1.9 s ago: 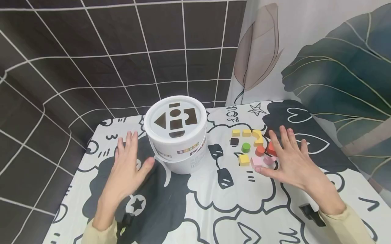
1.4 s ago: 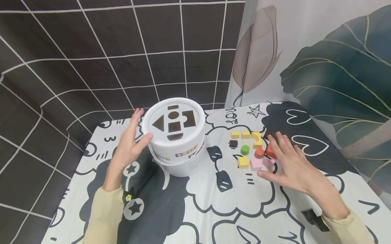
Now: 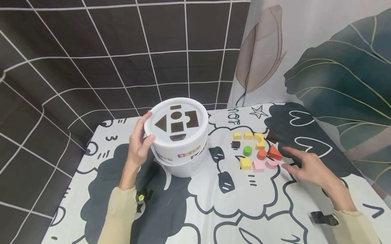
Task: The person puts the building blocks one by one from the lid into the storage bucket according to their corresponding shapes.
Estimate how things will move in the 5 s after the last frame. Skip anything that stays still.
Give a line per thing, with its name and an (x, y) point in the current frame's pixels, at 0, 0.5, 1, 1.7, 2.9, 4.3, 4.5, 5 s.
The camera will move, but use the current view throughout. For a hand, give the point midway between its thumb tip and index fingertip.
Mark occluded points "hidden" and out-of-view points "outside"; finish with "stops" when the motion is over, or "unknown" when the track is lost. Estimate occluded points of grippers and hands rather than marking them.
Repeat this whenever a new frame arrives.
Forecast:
dark purple triangular block: (271, 137) (271, 137) (271, 137) (271, 137) (271, 137) (273, 132) (271, 128) (259, 120)
right hand: (287, 159) (290, 159) (290, 151) (285, 139) (277, 136) (278, 130) (277, 127) (266, 120)

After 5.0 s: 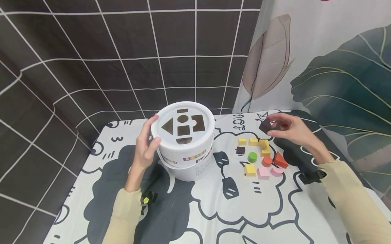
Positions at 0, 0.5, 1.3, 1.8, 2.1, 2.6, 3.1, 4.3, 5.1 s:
dark purple triangular block: (266, 126) (254, 120) (219, 115) (191, 114) (180, 115) (168, 120) (168, 123) hidden hidden
right hand: (271, 126) (260, 119) (225, 113) (198, 114) (186, 115) (173, 120) (172, 124) (278, 128) (293, 156)

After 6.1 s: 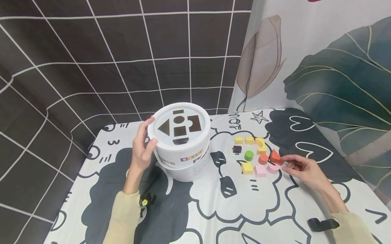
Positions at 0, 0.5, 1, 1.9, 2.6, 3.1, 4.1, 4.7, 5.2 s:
pink semicircle block: (273, 168) (273, 168) (273, 168) (274, 169) (269, 162) (262, 156) (216, 137) (190, 134) (180, 138)
right hand: (287, 165) (285, 166) (282, 168) (280, 171) (277, 163) (268, 158) (223, 138) (196, 133) (186, 136)

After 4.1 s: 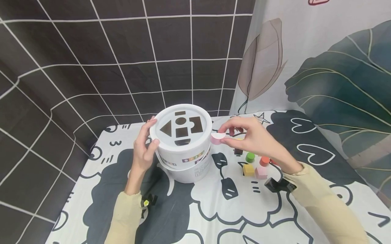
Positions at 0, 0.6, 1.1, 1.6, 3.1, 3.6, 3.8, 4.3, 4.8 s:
pink semicircle block: (218, 138) (192, 134) (182, 138) (181, 141) hidden hidden hidden hidden hidden
right hand: (225, 139) (198, 134) (188, 137) (186, 139) (284, 142) (292, 149) (292, 152) (289, 155) (285, 157)

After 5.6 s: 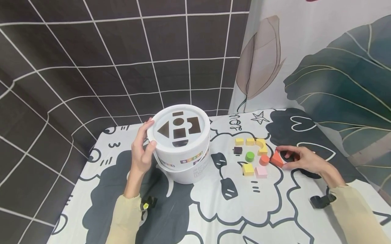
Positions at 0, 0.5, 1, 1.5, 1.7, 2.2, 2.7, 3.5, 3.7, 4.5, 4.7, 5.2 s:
red-orange triangular block: (277, 159) (276, 159) (279, 155) (276, 149) (273, 146) (262, 137) (253, 129) (229, 121) (221, 119) (191, 120) (184, 119) (169, 122)
right hand: (284, 159) (282, 158) (286, 155) (282, 148) (280, 145) (269, 136) (261, 128) (237, 120) (229, 118) (199, 118) (192, 119) (176, 121)

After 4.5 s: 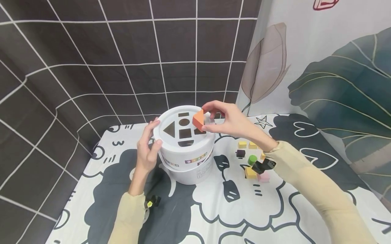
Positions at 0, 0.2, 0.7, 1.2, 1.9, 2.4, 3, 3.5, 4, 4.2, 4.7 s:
red-orange triangular block: (199, 120) (191, 120) (177, 122) (171, 124) hidden hidden hidden hidden hidden hidden hidden
right hand: (206, 119) (198, 119) (183, 121) (176, 124) (184, 120) (233, 112) (270, 130) (279, 140) (276, 147) (274, 147) (272, 150)

